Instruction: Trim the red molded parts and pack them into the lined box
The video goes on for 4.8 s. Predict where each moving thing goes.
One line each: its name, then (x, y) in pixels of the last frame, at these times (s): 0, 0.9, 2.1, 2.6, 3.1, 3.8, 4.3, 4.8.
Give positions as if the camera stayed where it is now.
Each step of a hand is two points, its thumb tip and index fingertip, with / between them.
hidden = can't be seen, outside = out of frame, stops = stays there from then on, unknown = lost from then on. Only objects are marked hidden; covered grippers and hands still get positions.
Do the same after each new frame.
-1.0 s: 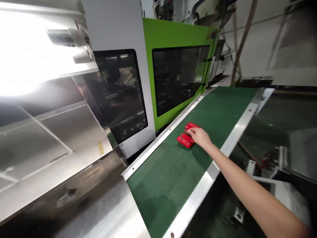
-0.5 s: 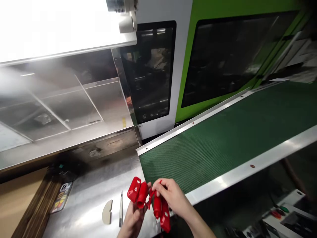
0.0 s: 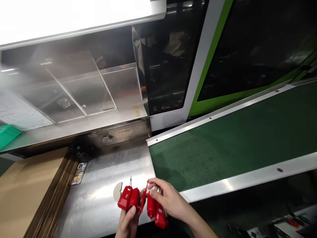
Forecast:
red molded plastic housing: (129, 198) (79, 210) (160, 217) outside outside (115, 237) outside outside
red molded plastic housing: (156, 211) (121, 222) (143, 192) stops
thin red plastic sprue: (143, 200) (90, 215) outside hidden hidden hidden hidden hidden
slim metal trimming knife: (131, 182) (131, 182) (131, 182) (131, 182) (131, 182) (131, 182) (129, 193) (104, 197)
left hand: (130, 205)/(132, 191) (63, 219)/(88, 197) outside/(164, 197) unknown
right hand: (150, 192)/(148, 184) (125, 204)/(112, 220) unknown

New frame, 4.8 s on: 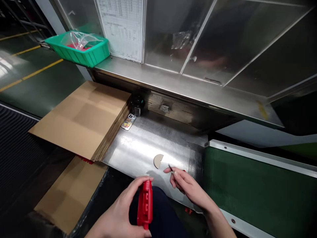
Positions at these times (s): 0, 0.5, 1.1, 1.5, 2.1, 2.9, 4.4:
red molded plastic housing: (146, 204) (168, 226) (181, 215) (182, 218) (181, 229) (180, 226) (168, 208)
slim metal trimming knife: (172, 171) (171, 201) (179, 197) (179, 199) (180, 209) (181, 206) (180, 153)
left hand: (146, 234)/(147, 178) outside/(162, 192) outside/(174, 187) outside/(175, 189) outside/(177, 197) outside/(175, 194) (172, 232)/(167, 183)
right hand: (172, 171)/(166, 173) (178, 199)/(184, 212) (185, 196)/(189, 203) (187, 199)/(191, 207) (187, 210)/(193, 217) (186, 206)/(192, 215) (168, 185)/(177, 188)

